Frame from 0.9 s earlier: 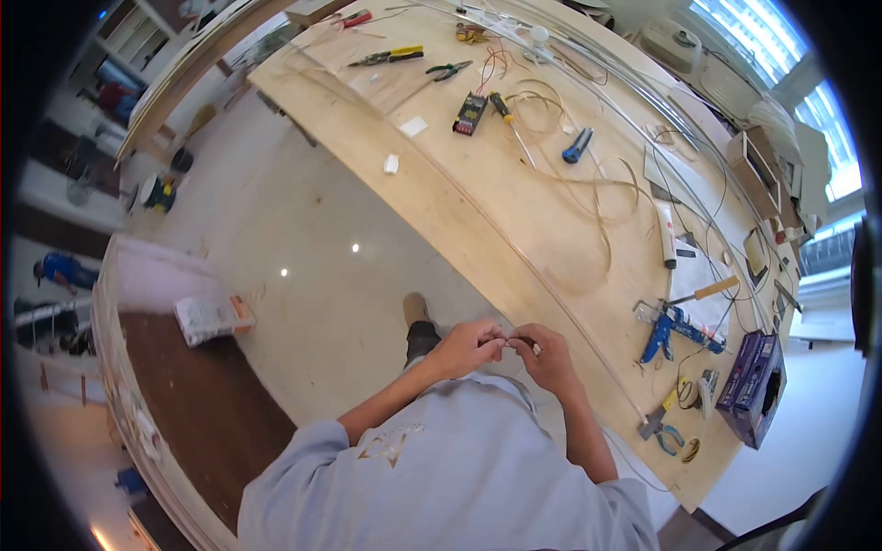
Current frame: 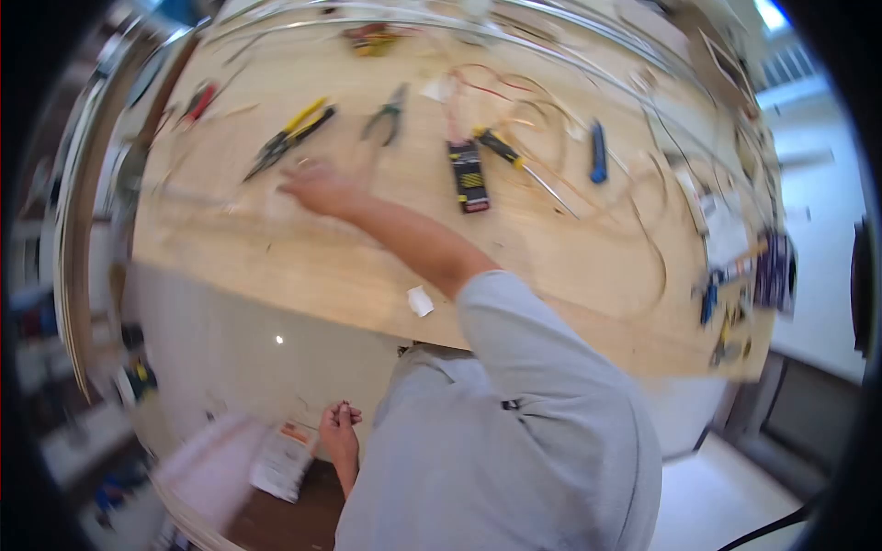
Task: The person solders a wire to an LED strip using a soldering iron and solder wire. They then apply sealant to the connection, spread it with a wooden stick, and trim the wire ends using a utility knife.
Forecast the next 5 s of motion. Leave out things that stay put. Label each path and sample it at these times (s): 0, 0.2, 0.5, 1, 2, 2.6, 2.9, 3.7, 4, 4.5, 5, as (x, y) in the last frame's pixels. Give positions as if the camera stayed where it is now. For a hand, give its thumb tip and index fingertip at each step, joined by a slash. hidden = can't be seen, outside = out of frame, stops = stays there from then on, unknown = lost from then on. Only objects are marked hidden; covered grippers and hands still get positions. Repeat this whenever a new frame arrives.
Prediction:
blue utility knife: (598, 152) (598, 152) (597, 162) (593, 194) (534, 428) (466, 392) (514, 444) (602, 482) (599, 490) (653, 464) (715, 446)
yellow-handled tin snips: (289, 138) (289, 138) (289, 138) (289, 138) (288, 146) (323, 141) (325, 168) (617, 257) (639, 255) stops
short thin wire piece: (345, 405) (334, 371) (315, 324) (307, 293) hidden hidden hidden hidden hidden hidden (712, 413)
left hand: (343, 405)/(347, 403) (330, 369)/(334, 369) (313, 323)/(317, 326) (306, 294)/(313, 293) (323, 136)/(324, 132) (336, 143)/(332, 140) (336, 123)/(334, 117) (649, 244)/(640, 237) (695, 232)/(691, 227) (704, 391)/(699, 391) (714, 413)/(710, 413)
right hand: (301, 196)/(287, 191) (309, 196)/(310, 191) (558, 131)/(570, 129) (598, 196)/(585, 190) (532, 439)/(532, 415) (449, 395)/(457, 381) (508, 438)/(509, 431) (598, 485)/(600, 475) (602, 490)/(602, 481) (658, 466)/(655, 456) (718, 448)/(715, 437)

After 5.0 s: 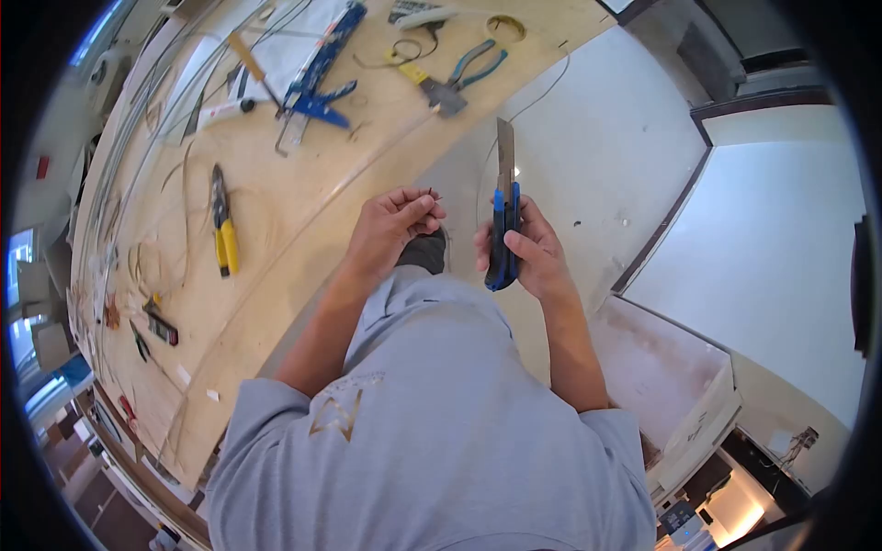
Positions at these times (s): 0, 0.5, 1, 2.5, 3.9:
blue utility knife: (504, 220) (529, 91) (522, 43) hidden (531, 55)
short thin wire piece: (431, 194) (463, 65) (483, 30) (468, 47) (482, 41)
left hand: (427, 193)/(437, 194) (463, 67)/(470, 73) (489, 39)/(491, 41) (472, 50)/(474, 53) (482, 45)/(479, 42)
right hand: (510, 218)/(495, 204) (515, 86)/(506, 70) (521, 48)/(494, 27) unknown

